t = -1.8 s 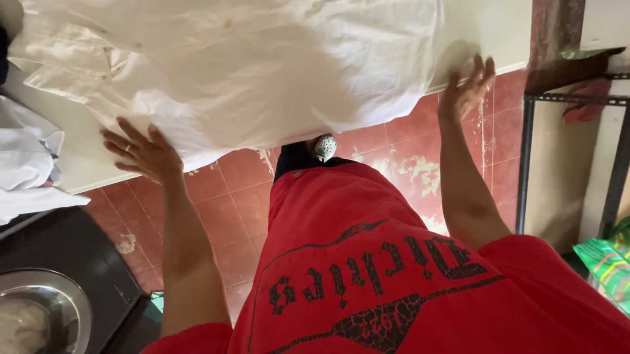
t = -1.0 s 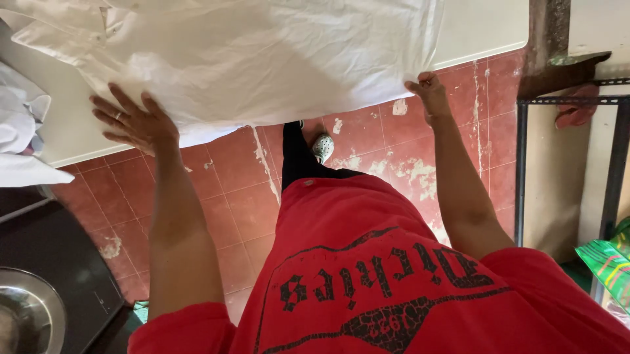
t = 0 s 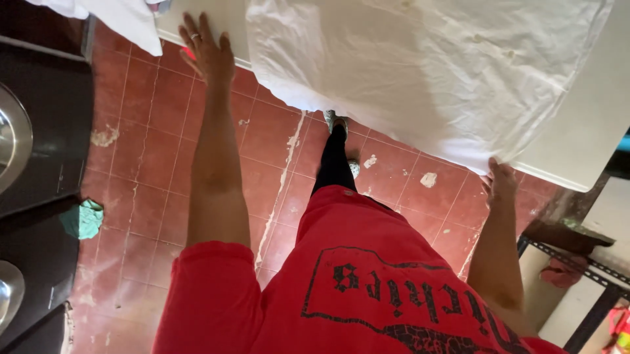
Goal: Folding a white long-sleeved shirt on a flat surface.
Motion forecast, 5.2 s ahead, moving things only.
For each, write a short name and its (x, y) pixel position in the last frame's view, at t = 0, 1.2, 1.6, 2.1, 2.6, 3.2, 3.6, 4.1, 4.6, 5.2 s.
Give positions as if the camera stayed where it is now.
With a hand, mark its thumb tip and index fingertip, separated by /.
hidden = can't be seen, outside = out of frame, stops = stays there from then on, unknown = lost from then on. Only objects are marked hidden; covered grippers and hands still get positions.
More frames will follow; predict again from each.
white long-sleeved shirt: (418, 49) (416, 58) (409, 64) (401, 53) (399, 52) (398, 82) (392, 86) (396, 90) (381, 94) (391, 79)
right hand: (496, 161)/(496, 164) (485, 148)/(500, 149) (500, 171)/(500, 175) (480, 164)/(480, 164) (506, 164)/(532, 156) (504, 183)/(511, 180) (530, 155)/(533, 169) (496, 171)/(512, 168) (507, 180)/(517, 181) (496, 216)/(484, 202)

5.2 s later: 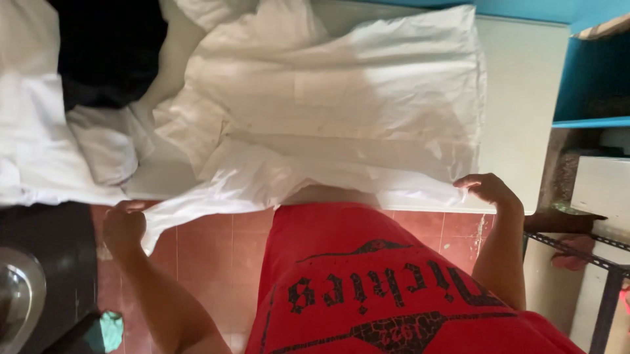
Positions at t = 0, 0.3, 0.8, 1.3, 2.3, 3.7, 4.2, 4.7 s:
white long-sleeved shirt: (325, 108) (330, 112) (334, 75) (339, 87) (318, 112) (263, 44) hidden hidden
left hand: (129, 219)/(139, 205) (223, 108)/(221, 97) (311, 83)/(303, 56) (309, 84)/(297, 57) (194, 79)/(178, 77) outside unknown
right hand: (473, 192)/(458, 183) (448, 120)/(446, 109) (419, 77)/(438, 63) (428, 82)/(435, 67) (461, 102)/(480, 106) (603, 80)/(607, 71) unknown

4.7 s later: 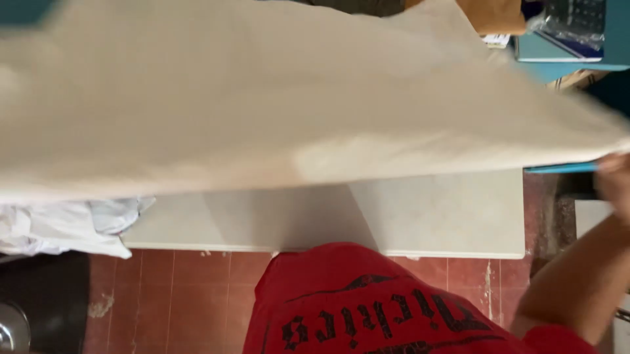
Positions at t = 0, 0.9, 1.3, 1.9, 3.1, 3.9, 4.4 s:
white long-sleeved shirt: hidden (295, 136) (288, 139) (281, 113) (279, 105) (283, 100) (281, 109)

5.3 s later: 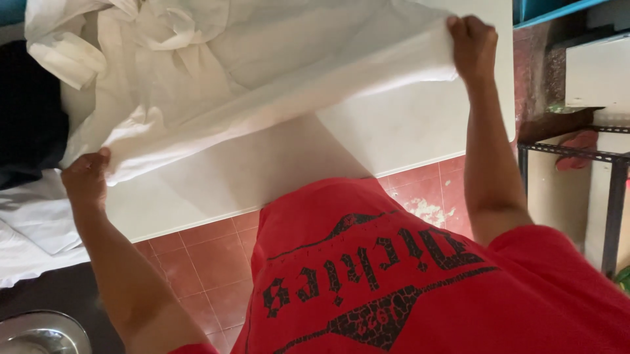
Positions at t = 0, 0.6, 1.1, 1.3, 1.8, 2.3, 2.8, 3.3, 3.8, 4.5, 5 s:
white long-sleeved shirt: (266, 64) (263, 79) (274, 74) (267, 87) (260, 92) (255, 91) (252, 88) (248, 102) (262, 82) (271, 81) (276, 84)
left hand: (109, 150)/(108, 159) (142, 167)/(141, 172) (139, 194)/(136, 176) (152, 188)/(146, 180) (166, 194)/(161, 193) (164, 177)/(160, 179) (194, 157)/(200, 154) (195, 155)/(201, 151) (191, 163)/(190, 157) (193, 166)/(186, 158) (165, 173)/(183, 165)
right hand: (454, 19)/(451, 38) (426, 81)/(436, 81) (410, 64)/(407, 60) (347, 92)/(346, 83) (332, 108)/(334, 87) (330, 105)/(334, 88) (245, 58)/(228, 31) (322, 11)/outside (426, 72)/(424, 64) (432, 97)/(438, 99) (424, 97)/(445, 78)

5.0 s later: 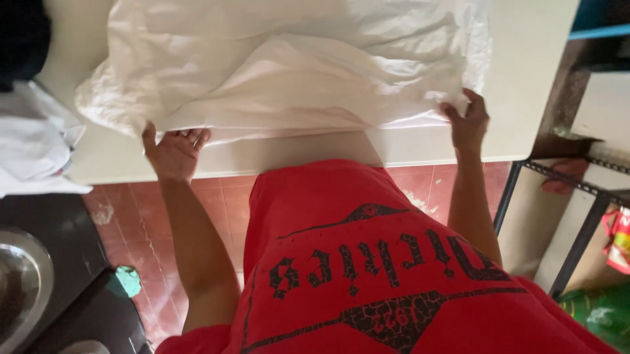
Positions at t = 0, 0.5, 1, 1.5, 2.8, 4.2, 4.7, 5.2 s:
left hand: (156, 126)/(176, 121) (165, 129)/(176, 125) (174, 133)/(167, 144) (295, 102)/(295, 83) (287, 109)/(267, 80) (161, 160)/(157, 142) (146, 146)/(145, 152) (139, 156)/(134, 137)
right hand: (441, 102)/(465, 88) (443, 98)/(461, 83) (443, 106)/(466, 87) (403, 89)/(401, 82) (365, 89)/(372, 60) (263, 74)/(268, 41) (262, 59)/(268, 49) (261, 138)/(264, 125)

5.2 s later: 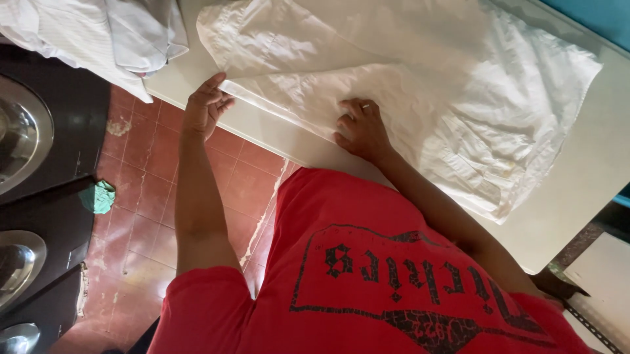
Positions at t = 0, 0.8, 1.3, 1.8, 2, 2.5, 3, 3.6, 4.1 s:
white long-sleeved shirt: (399, 84) (391, 86) (390, 76) (382, 81) (387, 78) (389, 72) (393, 59) (381, 66) (412, 47)
left hand: (220, 93)/(223, 75) (220, 85)/(217, 72) (325, 108)/(323, 77) (330, 117)/(319, 77) (326, 120)/(319, 80) (318, 100)/(315, 66) (327, 31)/outside outside outside
right hand: (332, 134)/(343, 124) (345, 138)/(340, 131) (431, 180)/(429, 171) (485, 196)/(489, 201) (489, 182)/(493, 187) (496, 160)/(505, 155) (564, 53)/(565, 67) (567, 51)/(579, 54) (582, 74)/(593, 73)

